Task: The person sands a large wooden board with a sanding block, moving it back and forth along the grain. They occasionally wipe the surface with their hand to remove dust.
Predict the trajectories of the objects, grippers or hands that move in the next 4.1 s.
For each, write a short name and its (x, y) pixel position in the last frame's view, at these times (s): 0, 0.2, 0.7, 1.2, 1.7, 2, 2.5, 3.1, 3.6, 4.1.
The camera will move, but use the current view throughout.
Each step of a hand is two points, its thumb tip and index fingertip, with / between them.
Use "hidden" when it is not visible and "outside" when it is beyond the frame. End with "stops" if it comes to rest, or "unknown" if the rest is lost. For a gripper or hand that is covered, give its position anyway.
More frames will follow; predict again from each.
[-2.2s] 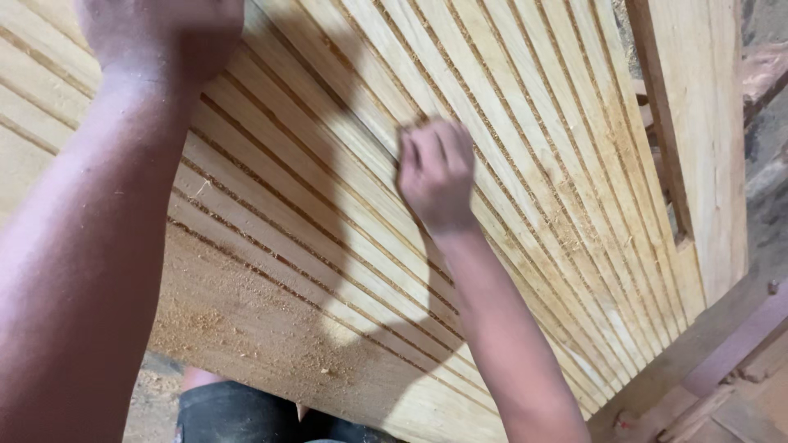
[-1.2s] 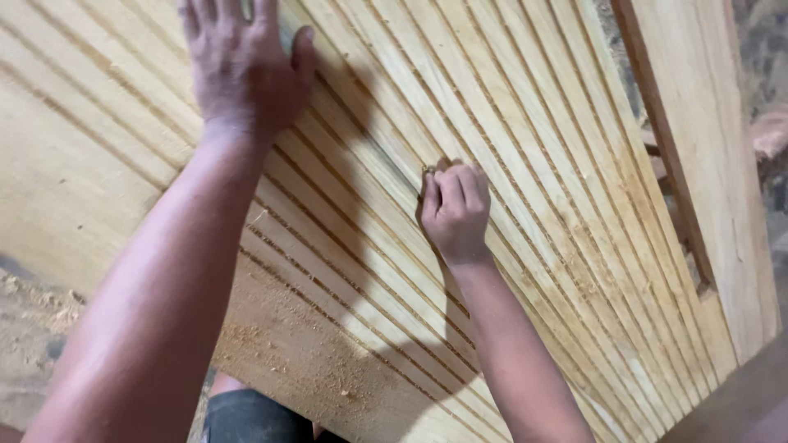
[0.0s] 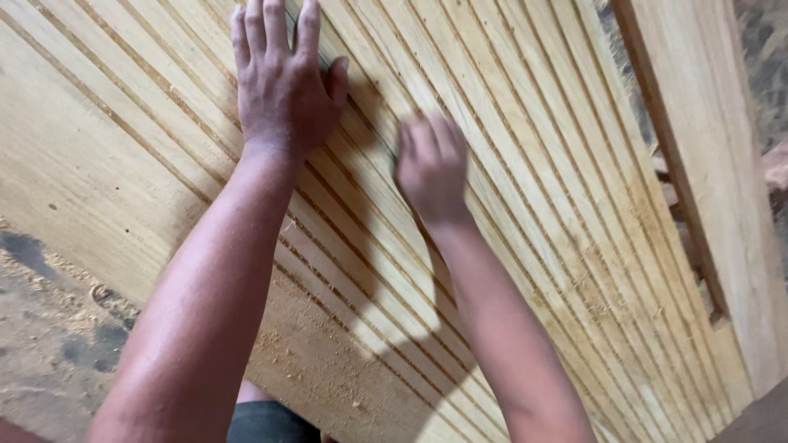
small folded brown sandpaper piece: (414, 119) (417, 121) (394, 98) (439, 175) (420, 122) (428, 138) (531, 280) (503, 250) (486, 234) (454, 172)
left hand: (335, 59)/outside (334, 60)/outside (321, 59)/outside (344, 80)/(334, 19) (334, 65)/(324, 5) (329, 70)/(320, 14) (329, 62)/(315, 4) (342, 61)/outside (338, 73)/(304, 3) (323, 72)/(303, 10)
right hand: (406, 126)/(408, 136) (408, 128)/(406, 136) (390, 103)/(392, 107) (431, 175)/(435, 176) (414, 131)/(416, 136) (425, 149)/(428, 158) (528, 286)/(528, 288) (496, 258)/(502, 257) (476, 232)/(481, 236) (453, 179)/(455, 188)

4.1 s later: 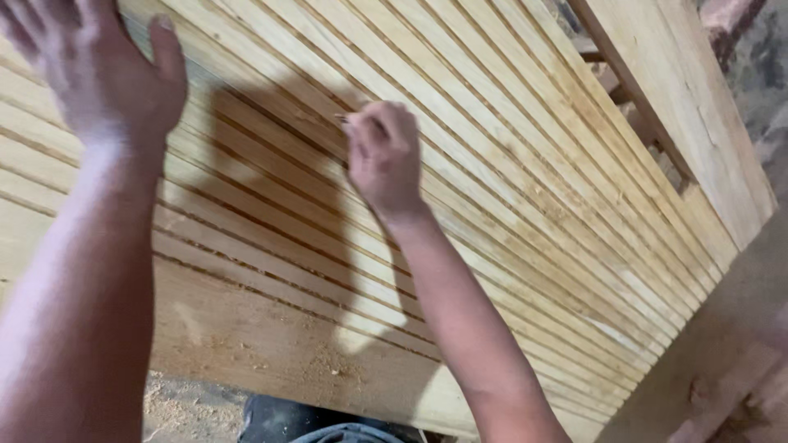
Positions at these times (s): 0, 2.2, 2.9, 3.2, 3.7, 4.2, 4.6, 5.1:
small folded brown sandpaper piece: (348, 117) (514, 206) (456, 178) (510, 207) (499, 203) (461, 182) (397, 158) (306, 85)
left hand: (147, 38)/outside (223, 58)/(188, 47) (192, 78)/(129, 30) (180, 79)/(114, 32) (182, 78)/(112, 23) (192, 48)/outside (207, 48)/outside (205, 48)/outside
right hand: (350, 126)/(356, 135) (498, 219)/(503, 222) (457, 190)/(457, 195) (488, 206)/(489, 211) (483, 201)/(482, 204) (448, 186)/(450, 187) (388, 158)/(389, 160) (310, 96)/(312, 96)

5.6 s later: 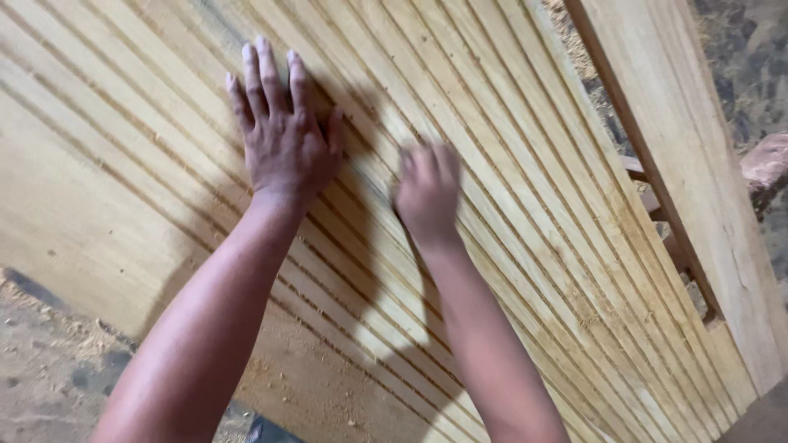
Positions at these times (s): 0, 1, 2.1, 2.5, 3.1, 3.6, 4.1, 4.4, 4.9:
small folded brown sandpaper piece: (414, 145) (378, 103) (468, 210) (440, 177) (433, 173) (437, 165) (465, 201) (542, 277) (534, 271)
left hand: (338, 103)/(288, 48) (322, 106)/(296, 53) (319, 101)/(285, 45) (323, 102)/(291, 50) (322, 108)/(292, 51) (315, 101)/(290, 45) (317, 100)/(289, 47) (295, 113)/(279, 76) (278, 104)/(264, 76)
right hand: (410, 156)/(410, 156) (374, 115)/(373, 118) (467, 218)/(465, 217) (436, 194)/(440, 189) (430, 176)/(430, 180) (432, 177)/(432, 191) (474, 224)/(472, 229) (538, 286)/(539, 291) (519, 272)/(524, 278)

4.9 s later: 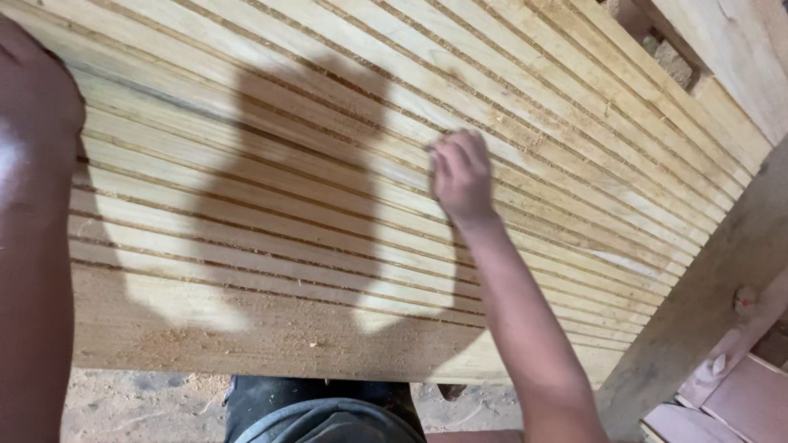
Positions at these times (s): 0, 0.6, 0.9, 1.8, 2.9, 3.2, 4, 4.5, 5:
small folded brown sandpaper piece: (440, 140) (426, 144) (397, 124) (371, 115) (357, 113) (353, 115) (338, 109) (324, 103) (353, 118)
left hand: (38, 46)/outside (31, 44)/(43, 27) (4, 39)/(47, 11) (8, 31)/outside (84, 8)/outside (78, 7)/outside (76, 17)/outside (71, 6)/outside (104, 24)/outside
right hand: (423, 148)/(431, 153) (425, 155)/(432, 161) (398, 140)/(406, 149) (367, 126)/(374, 129) (342, 117)/(349, 128) (333, 111)/(340, 119) (329, 111)/(335, 124) (330, 120)/(334, 126) (331, 109)/(331, 115)

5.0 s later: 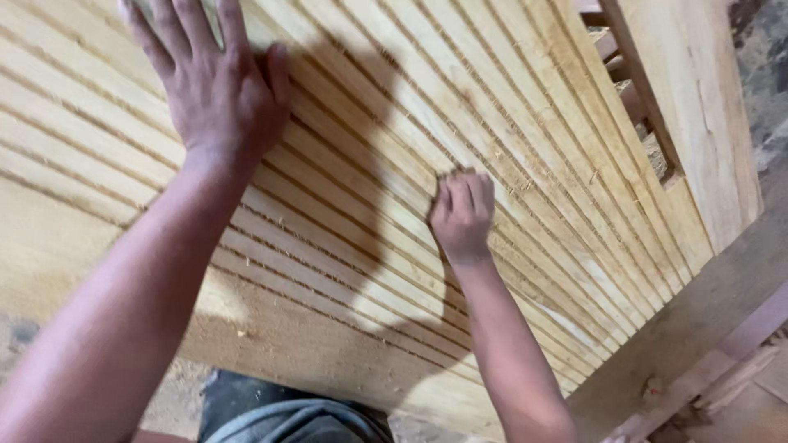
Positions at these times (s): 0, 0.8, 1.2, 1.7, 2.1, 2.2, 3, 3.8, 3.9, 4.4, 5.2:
small folded brown sandpaper piece: (452, 174) (419, 140) (426, 140) (428, 148) (414, 133) (454, 166) (393, 113) (387, 92) (340, 39) outside (404, 123)
left hand: (276, 48)/outside (275, 45)/outside (273, 32)/outside (285, 39)/outside (284, 38)/outside (278, 37)/outside (277, 53)/outside (233, 30)/outside (236, 33)/outside (233, 30)/outside (228, 32)/outside
right hand: (433, 161)/(433, 166) (423, 157)/(425, 169) (435, 169)/(434, 176) (428, 155)/(428, 159) (410, 138)/(405, 149) (432, 160)/(433, 169) (386, 128)/(383, 128) (375, 89)/(377, 95) (345, 60)/(348, 65) (304, 31)/(308, 34) (394, 124)/(393, 131)

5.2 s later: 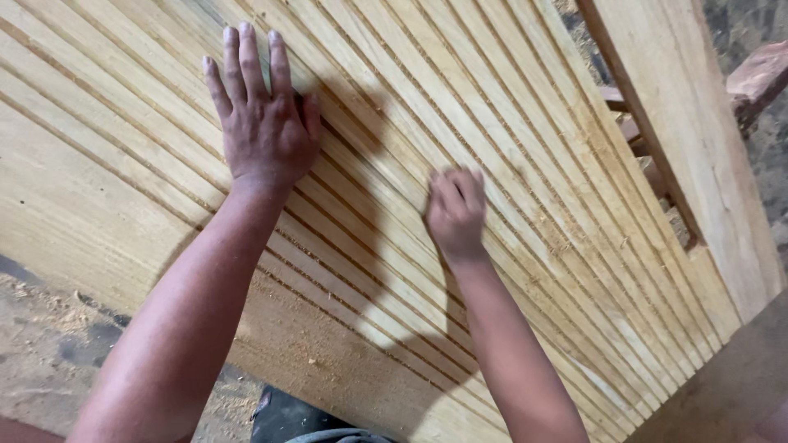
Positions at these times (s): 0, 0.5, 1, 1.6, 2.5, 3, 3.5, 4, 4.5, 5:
small folded brown sandpaper piece: (442, 174) (430, 159) (422, 156) (419, 151) (432, 158) (460, 193) (454, 188) (439, 170) (435, 155) (456, 188)
right hand: (433, 174)/(432, 180) (422, 159)/(417, 163) (413, 151)/(411, 156) (416, 160)/(408, 166) (426, 161)/(423, 166) (452, 194)/(450, 196) (447, 186)/(445, 196) (440, 189)/(437, 194) (434, 176)/(437, 176) (451, 192)/(451, 196)

